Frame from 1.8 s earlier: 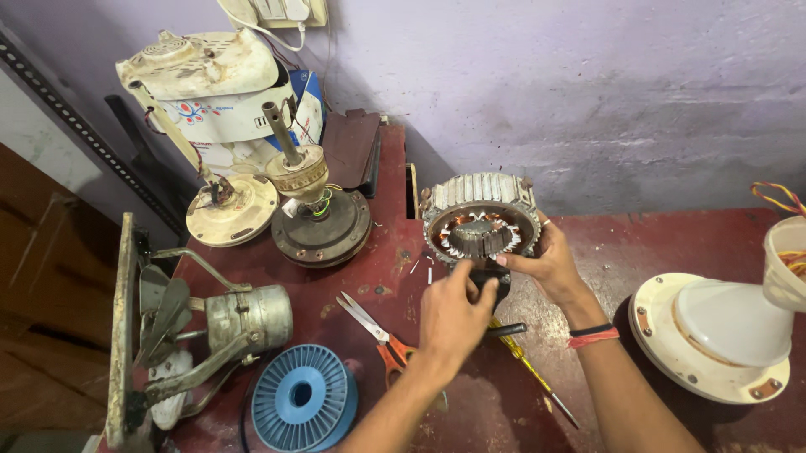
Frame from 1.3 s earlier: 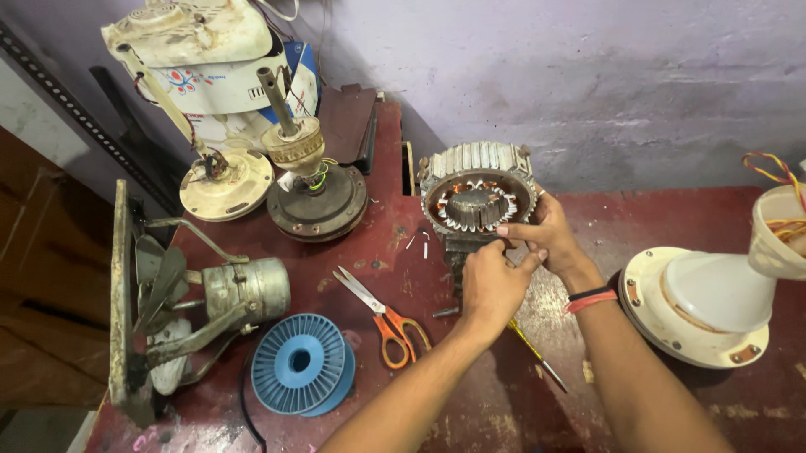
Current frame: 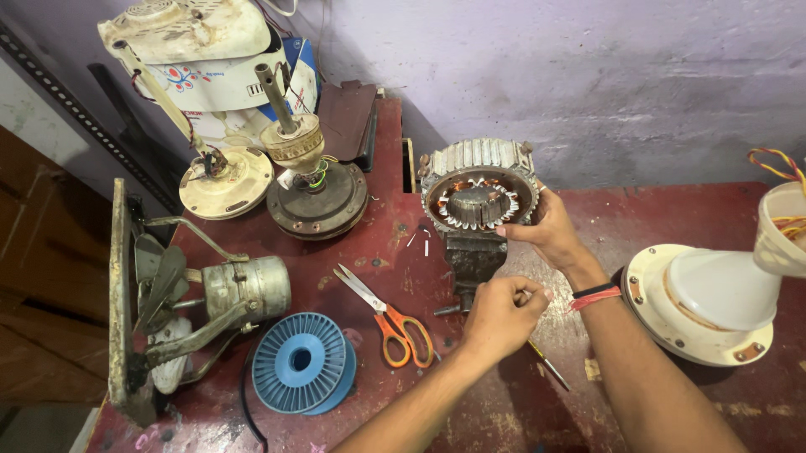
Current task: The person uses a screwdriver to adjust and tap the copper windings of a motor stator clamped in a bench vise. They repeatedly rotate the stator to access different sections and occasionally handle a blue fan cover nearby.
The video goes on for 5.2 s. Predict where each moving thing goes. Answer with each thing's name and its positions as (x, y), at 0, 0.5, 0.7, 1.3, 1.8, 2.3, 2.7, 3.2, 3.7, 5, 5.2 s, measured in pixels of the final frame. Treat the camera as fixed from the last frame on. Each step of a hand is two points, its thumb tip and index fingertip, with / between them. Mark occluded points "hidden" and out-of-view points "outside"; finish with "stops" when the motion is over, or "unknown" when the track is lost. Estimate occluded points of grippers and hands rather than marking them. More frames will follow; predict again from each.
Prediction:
left hand: (546, 295)/(542, 299) (516, 343)/(510, 350) (498, 360)/(491, 366) (467, 391)/(461, 395) (460, 361)/(451, 337) (508, 277)/(524, 274) (467, 400)/(466, 415) (488, 305)/(473, 290) (522, 280)/(530, 285) (474, 251)/(482, 236) (467, 244)/(475, 228)
right hand: (500, 232)/(503, 182) (494, 236)/(502, 183) (492, 237)/(503, 182) (497, 231)/(507, 176) (493, 234)/(504, 178) (493, 235)/(498, 191) (492, 237)/(497, 189) (501, 227)/(505, 187) (506, 230)/(507, 188) (517, 268)/(532, 251) (505, 275)/(524, 256)

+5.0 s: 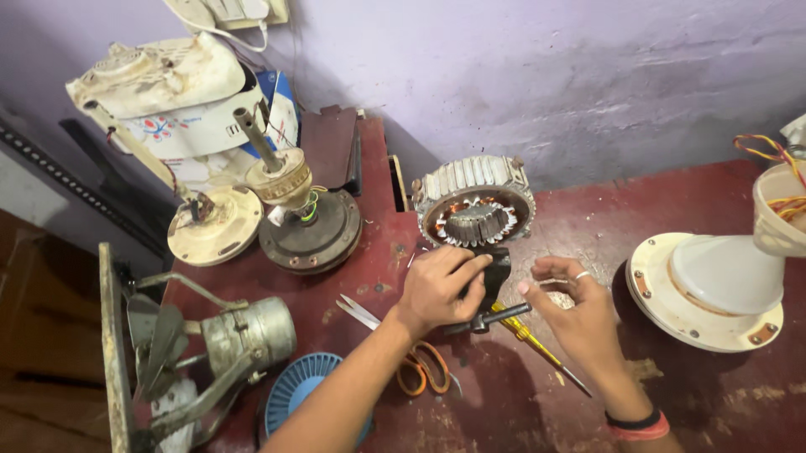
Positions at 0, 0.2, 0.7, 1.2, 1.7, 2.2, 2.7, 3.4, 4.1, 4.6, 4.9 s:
left hand: (479, 277)/(485, 260) (471, 269)/(477, 253) (482, 273)/(490, 254) (493, 279)/(505, 253) (504, 279)/(519, 255) (472, 264)/(477, 244) (455, 269)/(468, 228) (457, 267)/(474, 229) (465, 270)/(472, 224) (466, 273)/(464, 214) (473, 277)/(469, 217)
right hand: (524, 286)/(536, 266) (513, 294)/(528, 272) (512, 306)/(525, 284) (512, 319)/(523, 303) (522, 342)/(525, 327) (520, 261)/(527, 258) (491, 238)/(501, 247) (486, 233)/(493, 238) (497, 266)/(506, 259) (491, 241)/(499, 237) (497, 275)/(505, 267)

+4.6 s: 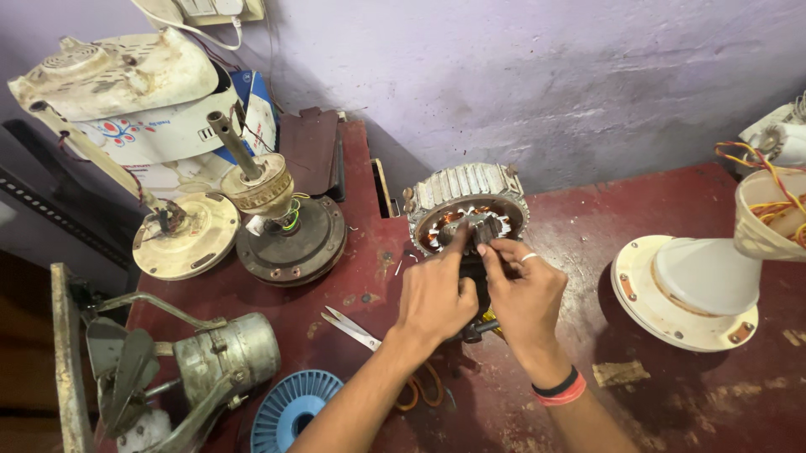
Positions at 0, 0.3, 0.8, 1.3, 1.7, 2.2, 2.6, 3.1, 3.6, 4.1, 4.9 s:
left hand: (461, 281)/(457, 221) (469, 286)/(463, 224) (469, 279)/(464, 222) (480, 259)/(463, 245) (482, 249)/(469, 245) (475, 252)/(469, 225) (486, 255)/(484, 226) (485, 242)/(474, 239) (482, 254)/(472, 235) (479, 289)/(471, 259) (486, 287)/(481, 253)
right hand: (486, 249)/(494, 244) (492, 283)/(500, 274) (499, 257)/(505, 249) (500, 260)/(506, 251) (500, 261)/(506, 252) (504, 254)/(508, 246) (504, 252)/(509, 245) (503, 253)/(510, 246) (500, 251)/(506, 247) (538, 166)/(523, 174) (496, 256)/(484, 203)

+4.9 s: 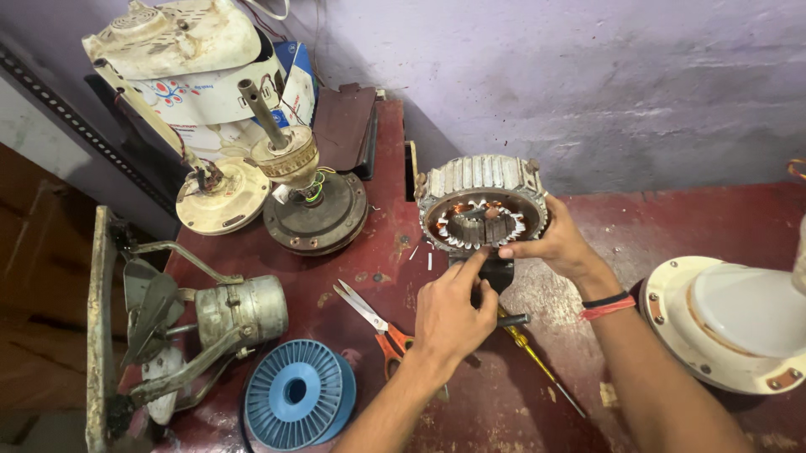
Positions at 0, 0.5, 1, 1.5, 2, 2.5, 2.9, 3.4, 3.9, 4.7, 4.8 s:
left hand: (485, 284)/(486, 248) (484, 281)/(485, 248) (469, 287)/(467, 269) (470, 294)/(462, 274) (478, 260)/(474, 258) (478, 252)/(474, 253) (477, 257)/(467, 245) (475, 275)/(480, 244) (477, 272)/(481, 237) (479, 279)/(483, 222) (479, 282)/(482, 222)
right hand: (505, 254)/(502, 197) (498, 255)/(501, 203) (499, 252)/(504, 199) (503, 247)/(512, 181) (536, 232)/(546, 177) (500, 270)/(509, 255) (504, 251)/(512, 241) (501, 241)/(508, 241) (502, 240)/(506, 239) (500, 262)/(509, 251) (502, 259)/(509, 250)

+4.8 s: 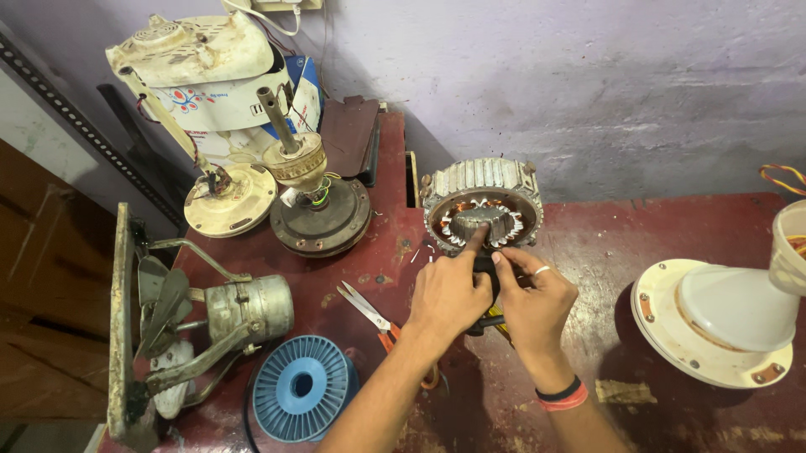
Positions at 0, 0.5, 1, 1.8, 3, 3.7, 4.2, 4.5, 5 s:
left hand: (478, 276)/(481, 221) (480, 272)/(475, 217) (486, 266)/(481, 212) (504, 249)/(493, 209) (492, 246)/(491, 251) (491, 240)/(490, 246) (487, 253)/(488, 249) (495, 259)/(496, 256) (500, 264)/(502, 257)
right hand: (499, 255)/(507, 247) (497, 245)/(505, 239) (507, 247)/(513, 241) (511, 241)/(518, 238) (506, 246)/(502, 200) (506, 242)/(508, 200) (504, 247)/(508, 199) (507, 245)/(512, 197) (508, 244)/(515, 198)

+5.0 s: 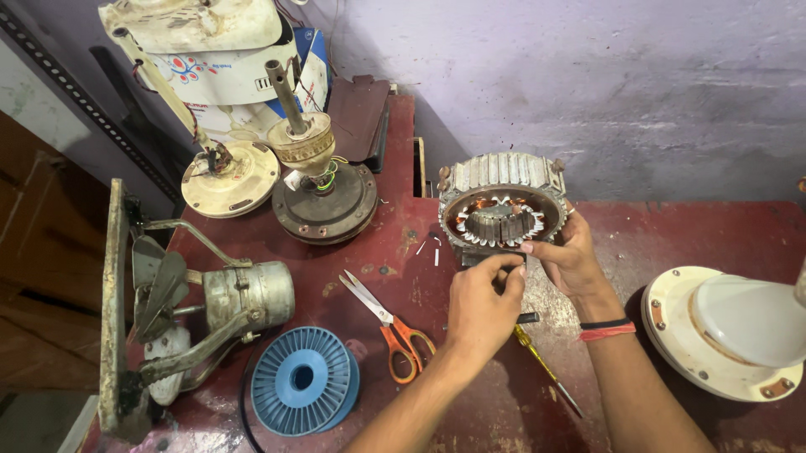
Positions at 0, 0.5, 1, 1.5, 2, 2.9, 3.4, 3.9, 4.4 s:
left hand: (520, 269)/(521, 261) (522, 300)/(521, 293) (526, 305)/(529, 300) (524, 309)/(525, 303) (498, 281)/(497, 269) (432, 184)/(454, 175) (423, 181)/(453, 181) (428, 184)/(448, 180) (426, 183)/(441, 175)
right hand: (525, 247)/(534, 198) (527, 243)/(528, 197) (517, 248)/(529, 196) (514, 253)/(530, 197) (513, 257)/(528, 199) (520, 258)/(550, 188) (511, 252)/(520, 204) (516, 256)/(525, 205) (563, 267)/(573, 223)

